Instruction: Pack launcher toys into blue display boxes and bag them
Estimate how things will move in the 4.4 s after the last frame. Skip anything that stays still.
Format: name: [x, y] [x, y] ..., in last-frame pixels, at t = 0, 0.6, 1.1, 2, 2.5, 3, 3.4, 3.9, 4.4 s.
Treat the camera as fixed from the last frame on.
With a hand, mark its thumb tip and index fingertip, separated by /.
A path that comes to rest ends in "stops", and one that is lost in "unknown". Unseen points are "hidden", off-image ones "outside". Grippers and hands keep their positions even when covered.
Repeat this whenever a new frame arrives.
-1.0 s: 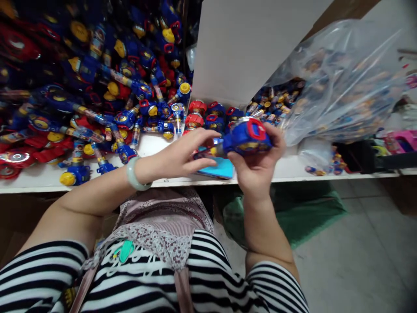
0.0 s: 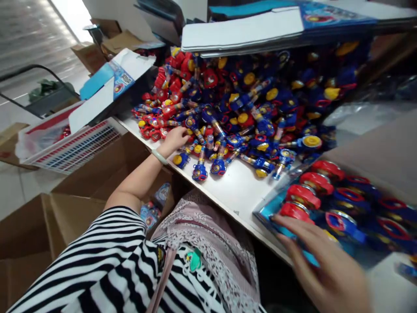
blue display box: [339, 217] [339, 217] [339, 217] [339, 217] [339, 217] [339, 217] [339, 217] [339, 217] [393, 239]
red launcher toy: hidden hidden hidden outside [404, 283] [403, 280] stops
red launcher toy: hidden hidden hidden hidden [305, 170] outside outside [364, 280] [364, 280]
left hand: [186, 132]/[186, 133] [187, 133]/[190, 129] [192, 138]/[189, 131] unknown

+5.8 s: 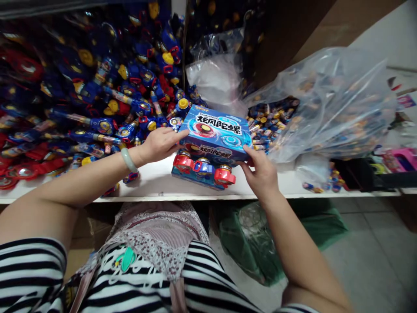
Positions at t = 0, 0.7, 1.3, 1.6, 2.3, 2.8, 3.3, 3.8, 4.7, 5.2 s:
blue display box: [212, 143] [214, 143] [215, 146] [216, 144] [215, 148] [214, 148] [213, 164] [191, 171] [211, 163] [212, 163]
blue launcher toy: [203, 168] [203, 168] [203, 168] [203, 168] [203, 168] [205, 169] [260, 183] [226, 144] [214, 121] [216, 119]
red launcher toy: [224, 176] [224, 176] [224, 176] [224, 176] [224, 176] [222, 178] [260, 161] [213, 132] [199, 117] [199, 117]
left hand: [184, 146]/[187, 133] [186, 146]/[188, 133] [183, 145]/[193, 132] [183, 149]/[186, 128] [172, 146]/[171, 144] [206, 107]/[205, 106] [173, 160]/[173, 150] [148, 157]/[142, 167] [174, 179]/[180, 162] [149, 148]/[152, 143]
right hand: [240, 161]/[241, 146] [242, 163]/[243, 149] [237, 174]/[242, 157] [240, 174]/[240, 160] [238, 183]/[248, 165] [212, 189]/[217, 191] unknown

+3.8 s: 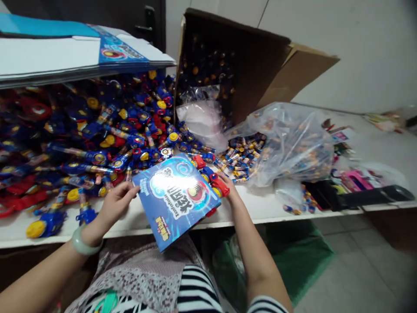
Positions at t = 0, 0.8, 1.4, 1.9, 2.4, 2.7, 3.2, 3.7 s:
blue display box: [179, 198] [197, 189] stops
blue launcher toy: [210, 172] [199, 151] stops
red launcher toy: [198, 162] [186, 149] stops
clear plastic bag: hidden hidden [203, 121] [208, 121] [204, 146] [192, 144] [199, 96] [207, 87]
left hand: [138, 187]/[131, 197] [163, 207]/[168, 189] [139, 177]/[142, 172] [167, 142]/[166, 144] [192, 140]/[198, 136] [182, 134]/[185, 136] [171, 93]/[167, 76] outside
right hand: [217, 174]/[216, 175] [220, 176]/[213, 181] [210, 125]/[210, 120] [214, 102]/[212, 103] [183, 166]/[177, 171] [188, 157]/[183, 132] [214, 54]/[215, 65] [286, 38]/outside

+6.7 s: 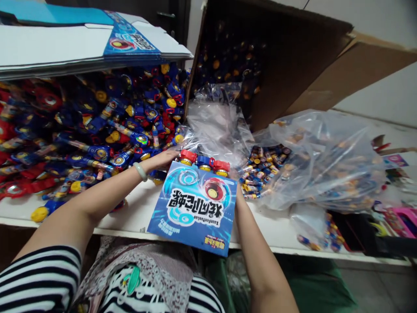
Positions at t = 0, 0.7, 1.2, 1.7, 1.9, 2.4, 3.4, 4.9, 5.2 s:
blue display box: [195, 207] [191, 228] [190, 219] stops
blue launcher toy: [205, 163] [199, 173] [196, 166] [199, 169] stops
red launcher toy: [188, 157] [176, 167] [175, 162] [179, 166] stops
clear plastic bag: [212, 143] [201, 154] [199, 149] [196, 154] [198, 157] [199, 158] [192, 160] [188, 219] [188, 219]
left hand: [181, 155]/[180, 157] [167, 167]/[167, 164] [163, 165]/[164, 158] [157, 172]/[159, 172] [152, 176]/[157, 177] [158, 174]/[162, 173] [148, 201]/[151, 204] [136, 252]/[143, 253] [146, 241]/[149, 229]

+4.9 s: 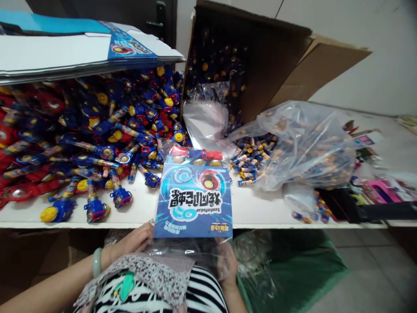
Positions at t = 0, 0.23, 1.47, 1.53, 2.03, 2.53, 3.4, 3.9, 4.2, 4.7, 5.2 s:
clear plastic bag: [194, 207] [194, 207] [197, 215] [199, 208] [191, 221] [192, 220] [183, 227] [187, 223] [187, 228] [184, 237] [187, 228]
left hand: [149, 240]/[155, 241] [157, 231]/[158, 220] [158, 222]/[157, 224] [150, 219]/[151, 221] [129, 234]/[128, 232] [133, 227]/[137, 217] [120, 228]/[128, 224] [118, 231]/[122, 224] [110, 234]/[119, 224] [114, 238]/[128, 257] [115, 256]/[137, 214]
right hand: [219, 247]/[215, 241] [212, 232]/[221, 222] unknown

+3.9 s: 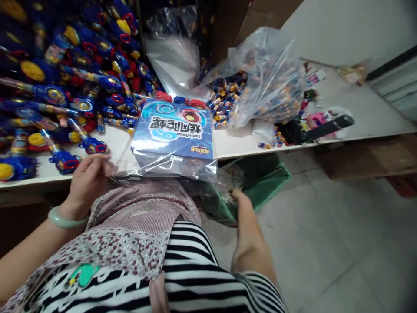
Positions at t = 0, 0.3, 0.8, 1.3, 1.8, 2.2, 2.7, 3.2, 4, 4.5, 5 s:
blue display box: [175, 135] [175, 135] [175, 135] [175, 135] [175, 135] [173, 133] [180, 122] [179, 121] [137, 122] [79, 123] hidden
blue launcher toy: [180, 101] [180, 101] [180, 101] [180, 101] [180, 101] [181, 97] [187, 93] [185, 93] hidden hidden hidden
red launcher toy: [163, 96] [163, 96] [163, 96] [163, 96] [163, 96] [162, 92] [172, 88] [168, 87] hidden hidden hidden
clear plastic bag: [173, 150] [173, 148] [173, 157] [173, 150] [179, 143] [179, 135] [182, 127] [182, 127] [149, 124] [102, 120] outside
left hand: [104, 158]/[107, 156] [95, 159]/[103, 155] [102, 168]/[123, 184] [108, 181]/[122, 154] [120, 158]/[120, 157] [143, 143]/[141, 142] unknown
right hand: [228, 185]/[231, 183] [218, 184]/[221, 168] [232, 188]/[206, 195] [215, 192]/[204, 175] [201, 183]/[202, 170] [198, 156]/[200, 154] [197, 139]/[197, 136] [212, 145]/[211, 144] unknown

